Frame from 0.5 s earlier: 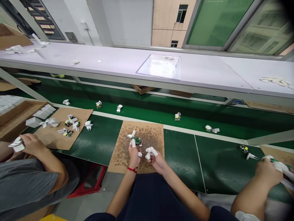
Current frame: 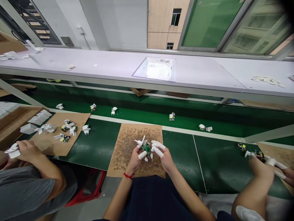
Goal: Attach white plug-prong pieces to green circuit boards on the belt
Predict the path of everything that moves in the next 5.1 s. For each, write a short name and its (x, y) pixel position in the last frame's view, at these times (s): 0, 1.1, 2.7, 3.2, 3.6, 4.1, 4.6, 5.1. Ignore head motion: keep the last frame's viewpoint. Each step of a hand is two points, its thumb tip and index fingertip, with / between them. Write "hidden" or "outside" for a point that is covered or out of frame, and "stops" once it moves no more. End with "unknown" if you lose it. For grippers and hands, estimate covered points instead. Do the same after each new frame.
green circuit board with white plug: (145, 147) (166, 149) (168, 155) (158, 164) (155, 167) (155, 167) (153, 163) (149, 159)
right hand: (152, 148)/(152, 148) (170, 149)/(170, 141) (173, 153)/(168, 148) (162, 165)/(159, 158) (161, 161)/(155, 145) (161, 159)/(154, 146) (159, 154)/(152, 146) (154, 158)/(150, 145)

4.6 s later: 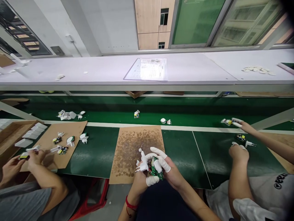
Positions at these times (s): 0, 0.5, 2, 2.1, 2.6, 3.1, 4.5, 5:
green circuit board with white plug: (153, 167) (149, 163) (135, 168) (135, 167) (143, 167) (148, 174) (155, 201) (155, 207)
left hand: (159, 179)/(157, 154) (157, 171)/(152, 153) (134, 174)/(133, 158) (135, 173)/(134, 157) (141, 173)/(142, 154) (153, 184)/(149, 154) outside/(150, 153) outside/(152, 157)
right hand: (158, 157)/(150, 149) (153, 162)/(149, 148) (151, 159)/(152, 158) (152, 158)/(153, 157) (152, 161)/(148, 154) (157, 169)/(157, 164) (167, 188)/(151, 193) (166, 216)/(154, 213)

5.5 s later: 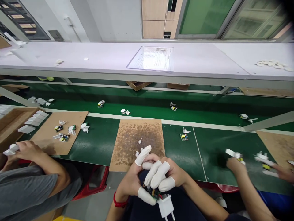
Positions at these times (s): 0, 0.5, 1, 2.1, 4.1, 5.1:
green circuit board with white plug: (155, 192) (157, 188) (153, 172) (93, 106) stops
green circuit board with white plug: (184, 135) (184, 135) (184, 135) (184, 134) (136, 159) (127, 151)
left hand: (150, 213)/(150, 146) (152, 214)/(150, 148) (156, 184)/(152, 150) (140, 144)/(140, 143) (132, 155)/(138, 157) (128, 157)/(132, 146)
right hand: (161, 197)/(150, 187) (179, 150)/(173, 150) (160, 161)/(152, 160) (177, 137)/(179, 134) (148, 155)/(145, 151) (142, 143)/(143, 143)

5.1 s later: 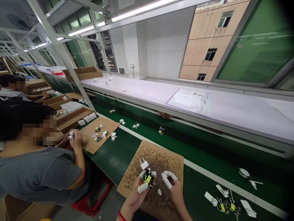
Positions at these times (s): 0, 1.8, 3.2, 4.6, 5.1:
green circuit board with white plug: (147, 176) (172, 206) (171, 220) (163, 194) (169, 194)
left hand: (148, 182)/(152, 173) outside/(179, 192) outside/(181, 206) (155, 197)/(159, 176) (159, 188)/(159, 171)
right hand: (163, 175)/(162, 175) (175, 209)/(166, 195) (179, 201)/(167, 219) (178, 205)/(169, 180) (171, 192)/(169, 188)

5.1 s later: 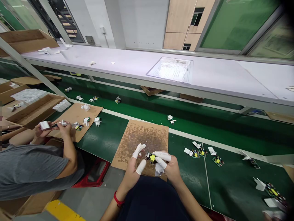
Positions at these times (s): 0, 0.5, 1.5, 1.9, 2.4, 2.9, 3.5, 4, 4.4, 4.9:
green circuit board with white plug: hidden (143, 168) hidden (141, 190) (150, 199) (153, 206) (153, 203) (151, 183) (150, 158) (155, 126)
left hand: (144, 159)/(144, 145) (147, 174)/(145, 163) (145, 176)/(147, 148) (151, 195)/(153, 149) outside/(157, 150) outside/(158, 153) outside/(151, 156) (155, 190)/(156, 159) (153, 166)/(152, 150) (157, 136)/(156, 134)
right hand: (155, 159)/(153, 156) (151, 159)/(148, 158) (153, 164)/(150, 159) (158, 180)/(152, 173) (161, 193)/(153, 189) (167, 218)/(156, 198) (164, 197)/(155, 189) (158, 171)/(153, 167) (159, 156)/(154, 157) (180, 162)/(177, 162)

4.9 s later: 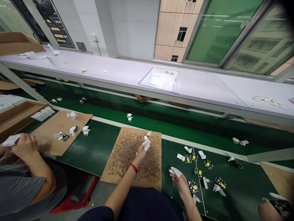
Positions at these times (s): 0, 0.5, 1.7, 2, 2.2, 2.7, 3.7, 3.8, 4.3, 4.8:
green circuit board with white plug: (148, 136) (126, 116) stops
green circuit board with white plug: (186, 159) (188, 157) (180, 162) (169, 171) (165, 173) (133, 170) (131, 174) (134, 176) (146, 179) hidden
left hand: (150, 144)/(150, 142) (144, 171)/(144, 168) (141, 171)/(141, 168) (141, 172)/(142, 169) (143, 175)/(143, 173) unknown
right hand: (174, 171)/(171, 170) (180, 158)/(182, 156) (178, 163)/(178, 159) (168, 172)/(169, 171) (162, 170)/(163, 172) (135, 167)/(134, 165) (136, 169)/(135, 170) (140, 174)/(137, 173) (150, 178)/(145, 171) (150, 200)/(141, 169)

